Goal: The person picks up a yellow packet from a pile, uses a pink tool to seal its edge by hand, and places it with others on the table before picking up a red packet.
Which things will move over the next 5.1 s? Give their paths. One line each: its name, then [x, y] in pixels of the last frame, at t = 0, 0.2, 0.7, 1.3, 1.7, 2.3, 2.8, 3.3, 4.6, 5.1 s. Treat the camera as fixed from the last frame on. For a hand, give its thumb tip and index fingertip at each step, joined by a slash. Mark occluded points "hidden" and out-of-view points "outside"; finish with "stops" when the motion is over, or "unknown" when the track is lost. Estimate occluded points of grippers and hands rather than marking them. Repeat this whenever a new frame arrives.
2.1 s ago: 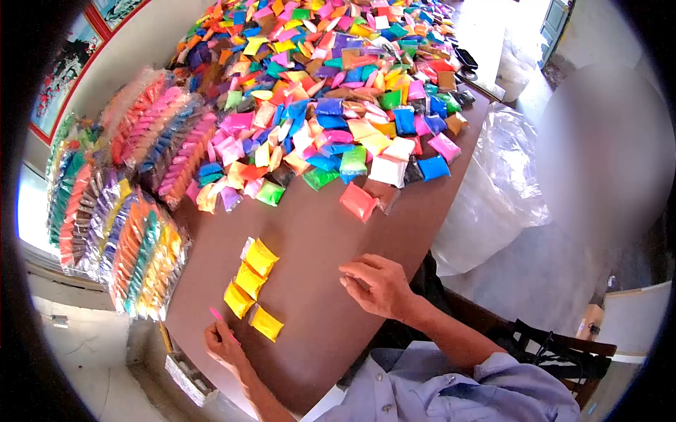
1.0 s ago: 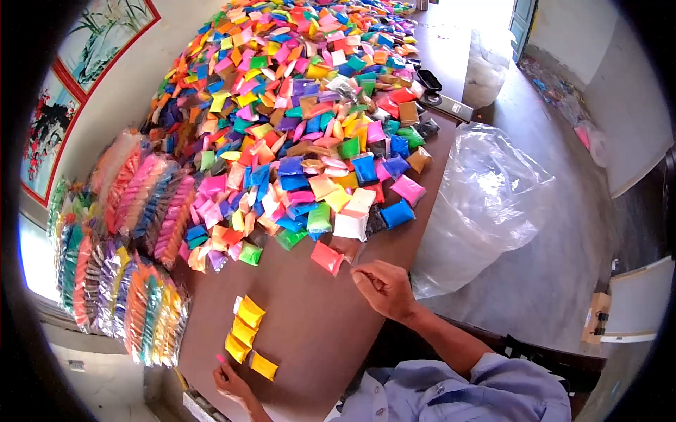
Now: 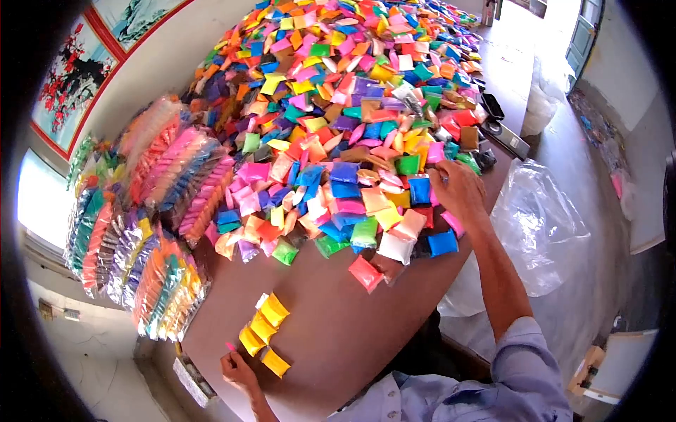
yellow clay packet: [398, 198] [398, 198] [398, 198] [389, 196] [389, 244] [360, 316] [350, 346] [341, 352] [358, 346] [358, 340]
pink plastic sculpting tool: [235, 354] [234, 355] [234, 355] [236, 355] [235, 355] [234, 354] [235, 354] [249, 366] [253, 371] [253, 371]
left hand: [232, 352]/[233, 355] [232, 353]/[234, 355] [231, 352]/[233, 355] [232, 353]/[234, 356] [232, 353]/[234, 355] [232, 352]/[233, 355] [232, 352]/[233, 354] [244, 366]/[245, 368] [351, 343]/[350, 342] [344, 342]/[345, 342]
right hand: [436, 169]/[441, 165] [426, 163]/[436, 163] [416, 161]/[417, 156] [402, 196]/[402, 193] [394, 245]/[389, 236] [355, 327]/[349, 314] [339, 356]/[335, 349] [332, 361]/[327, 357] [352, 354]/[356, 351] [351, 353]/[352, 346]

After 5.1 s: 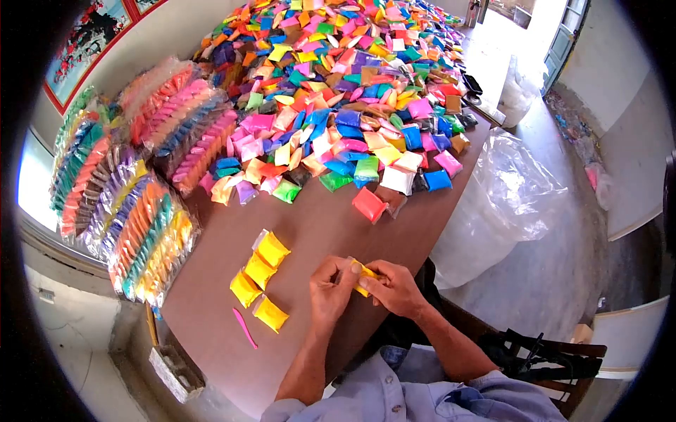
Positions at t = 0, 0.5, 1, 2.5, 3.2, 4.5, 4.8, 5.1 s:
yellow clay packet: [363, 277] [362, 279] [362, 268] [374, 263] [373, 264] [362, 274] stops
left hand: [356, 265]/[356, 268] [356, 268]/[355, 275] [361, 268]/[362, 267] [369, 277]/[365, 274] [371, 275]/[366, 270] [358, 269]/[359, 267] stops
right hand: [362, 282]/[360, 279] [365, 277]/[363, 274] [369, 272]/[366, 279] [380, 264]/[373, 256] [381, 264]/[375, 250] [366, 274]/[363, 260] [366, 275]/[367, 265] [364, 275]/[366, 265]

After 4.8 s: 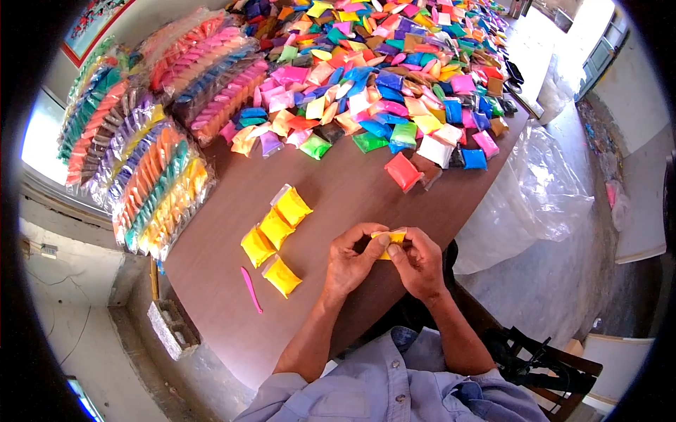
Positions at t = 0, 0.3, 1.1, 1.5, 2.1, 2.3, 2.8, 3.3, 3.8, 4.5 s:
yellow clay packet: [388, 244] [389, 244] [392, 249] [390, 250] [386, 254] [385, 252] [377, 253] [382, 240] [390, 235] [388, 238]
right hand: [393, 247]/[395, 235] [391, 247]/[395, 236] [399, 243]/[396, 238] [394, 245]/[395, 241] [392, 246]/[389, 226] [391, 244]/[388, 222] [380, 255]/[382, 239] [393, 247]/[394, 248] [402, 243]/[399, 243] [397, 243]/[396, 234]

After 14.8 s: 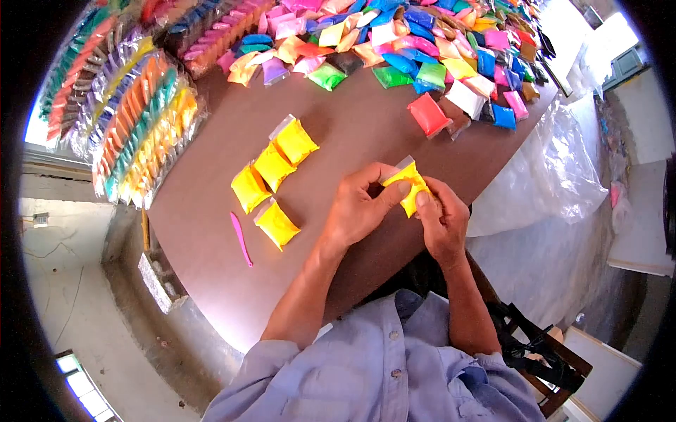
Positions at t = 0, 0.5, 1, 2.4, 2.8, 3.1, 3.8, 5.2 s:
left hand: [404, 187]/[401, 176] [406, 194]/[404, 174] [409, 195]/[406, 176] [403, 183]/[405, 177] [408, 186]/[408, 181] [409, 189]/[409, 183] [413, 196]/[400, 201] [408, 199]/[405, 191]

